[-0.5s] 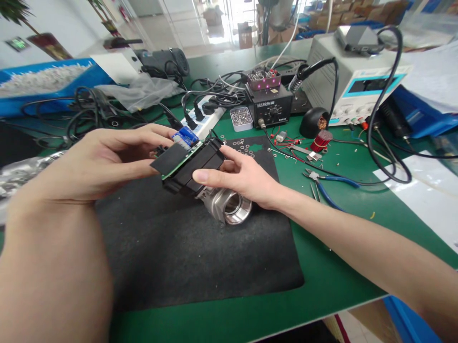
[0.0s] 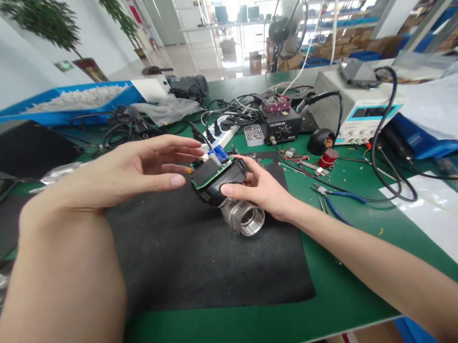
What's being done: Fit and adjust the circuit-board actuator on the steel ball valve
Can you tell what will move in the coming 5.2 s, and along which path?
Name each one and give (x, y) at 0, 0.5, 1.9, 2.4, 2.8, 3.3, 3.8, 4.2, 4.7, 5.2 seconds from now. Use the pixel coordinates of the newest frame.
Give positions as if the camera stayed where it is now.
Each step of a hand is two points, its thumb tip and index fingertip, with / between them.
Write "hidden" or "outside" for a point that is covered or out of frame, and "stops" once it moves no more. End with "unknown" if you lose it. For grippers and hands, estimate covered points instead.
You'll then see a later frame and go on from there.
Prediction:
black circuit-board actuator on steel ball valve: (225, 189) (228, 207) (229, 207) (233, 203) (232, 199) (233, 207) (239, 192) (233, 197) (213, 200) (227, 173)
left hand: (190, 183)/(197, 150) (169, 227)/(190, 181) (241, 118)/(233, 117) (241, 116)/(234, 116) unknown
right hand: (226, 192)/(230, 158) (230, 226)/(237, 160) (261, 214)/(235, 178) (264, 215)/(236, 177) (264, 211)/(238, 177) (265, 211)/(250, 179) (260, 182)/(247, 169) (261, 179)/(249, 167) (238, 191)/(234, 168) (234, 140)/(241, 136)

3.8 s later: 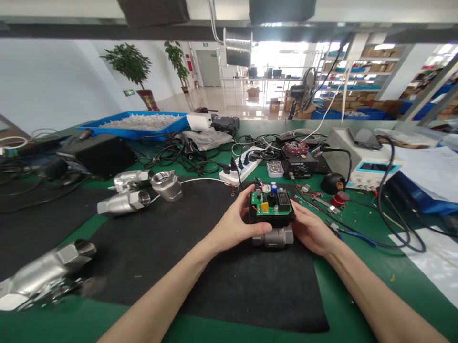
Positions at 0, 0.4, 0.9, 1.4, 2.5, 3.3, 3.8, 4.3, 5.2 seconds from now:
black circuit-board actuator on steel ball valve: (271, 213) (267, 217) (257, 215) (265, 198) (262, 199) (260, 199) (261, 200) (260, 199) (253, 197)
left hand: (271, 228)/(257, 186) (275, 237)/(250, 201) (267, 238)/(244, 200) (281, 214)/(250, 187) (266, 218)/(253, 186) (271, 218)/(251, 188) (274, 217)/(250, 186) (274, 221)/(248, 185) (256, 205)/(251, 180)
right hand: (289, 208)/(277, 197) (289, 206)/(279, 195) (279, 211)/(278, 196) (276, 177)/(278, 173) (275, 191)/(273, 185) (275, 193)/(272, 187) (275, 191)/(272, 184) (276, 189)/(274, 183) (273, 194)/(270, 181)

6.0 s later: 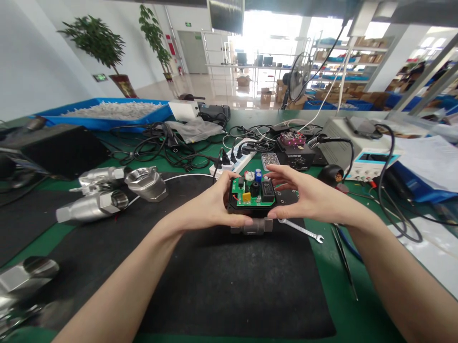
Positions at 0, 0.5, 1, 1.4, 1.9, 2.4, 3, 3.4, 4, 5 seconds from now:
black circuit-board actuator on steel ball valve: (253, 200) (248, 217) (267, 210) (263, 203) (261, 199) (262, 204) (263, 223) (261, 220) (257, 216) (259, 217)
left hand: (251, 223)/(247, 183) (234, 244)/(219, 217) (270, 231)/(249, 183) (269, 211)/(255, 179) (267, 201)/(261, 177) (270, 220)/(259, 185) (280, 242)/(243, 200) unknown
right hand: (271, 218)/(264, 167) (278, 213)/(259, 187) (284, 198)/(267, 181) (278, 186)/(269, 179) (275, 181)/(265, 178) (278, 187)/(264, 178) (410, 221)/(389, 213) (406, 277)/(396, 266) (321, 202)/(321, 206) (317, 202)/(322, 202)

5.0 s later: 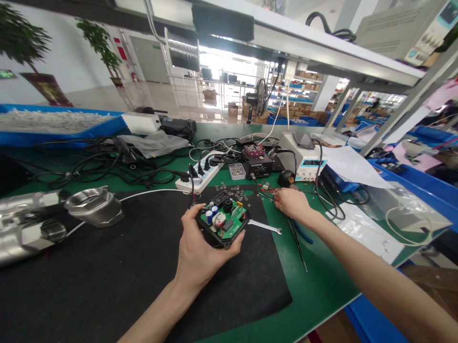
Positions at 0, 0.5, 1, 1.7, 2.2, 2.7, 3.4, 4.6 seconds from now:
thin metal hex key: (268, 198) (270, 200) (273, 211) (269, 252) (270, 269) (253, 243) (238, 233) (236, 232)
right hand: (276, 202)/(280, 202) (274, 209)/(281, 207) (286, 220)/(284, 217) (287, 266)/(281, 258) (289, 268)/(289, 271) (272, 259)/(271, 261) (257, 252)/(256, 254) (257, 253)/(255, 250)

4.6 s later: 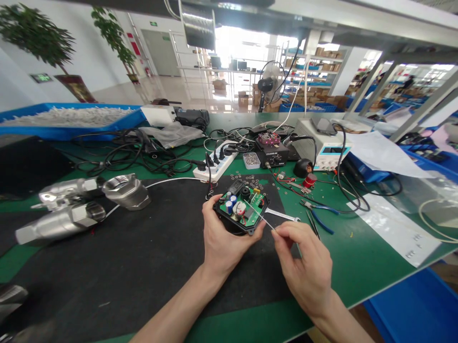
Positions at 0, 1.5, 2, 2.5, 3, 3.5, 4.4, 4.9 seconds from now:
thin metal hex key: (260, 215) (260, 217) (292, 196) (273, 182) stops
left hand: (260, 223)/(221, 196) (259, 225)/(220, 196) (262, 227)/(221, 194) (218, 193)/(221, 188) (241, 196)/(246, 195) (247, 191)/(248, 191) (239, 183)/(243, 179) (240, 191)/(247, 192)
right hand: (279, 238)/(278, 235) (279, 238)/(275, 235) (296, 228)/(300, 215) (245, 242)/(271, 194) (246, 237)/(266, 198) stops

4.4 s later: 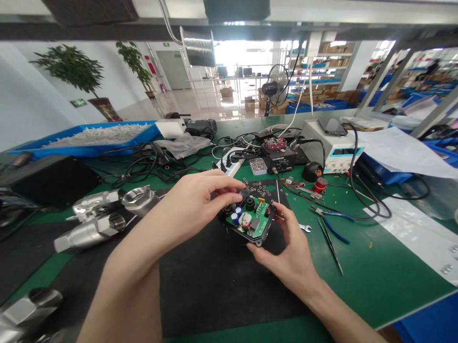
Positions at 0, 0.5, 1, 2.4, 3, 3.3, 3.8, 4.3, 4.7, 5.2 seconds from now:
thin metal hex key: (278, 191) (278, 191) (278, 191) (275, 238) (271, 225) (269, 225) (272, 224) (265, 222) stops
left hand: (242, 195)/(246, 190) (244, 203)/(252, 203) (243, 201)/(252, 204) (238, 240)/(243, 188) stops
right hand: (255, 245)/(273, 205) (254, 246)/(272, 206) (253, 246)/(272, 205) (310, 253)/(307, 245) (298, 242)/(298, 242) (292, 241)/(291, 239) (297, 242)/(296, 243) (287, 241)/(287, 240) stops

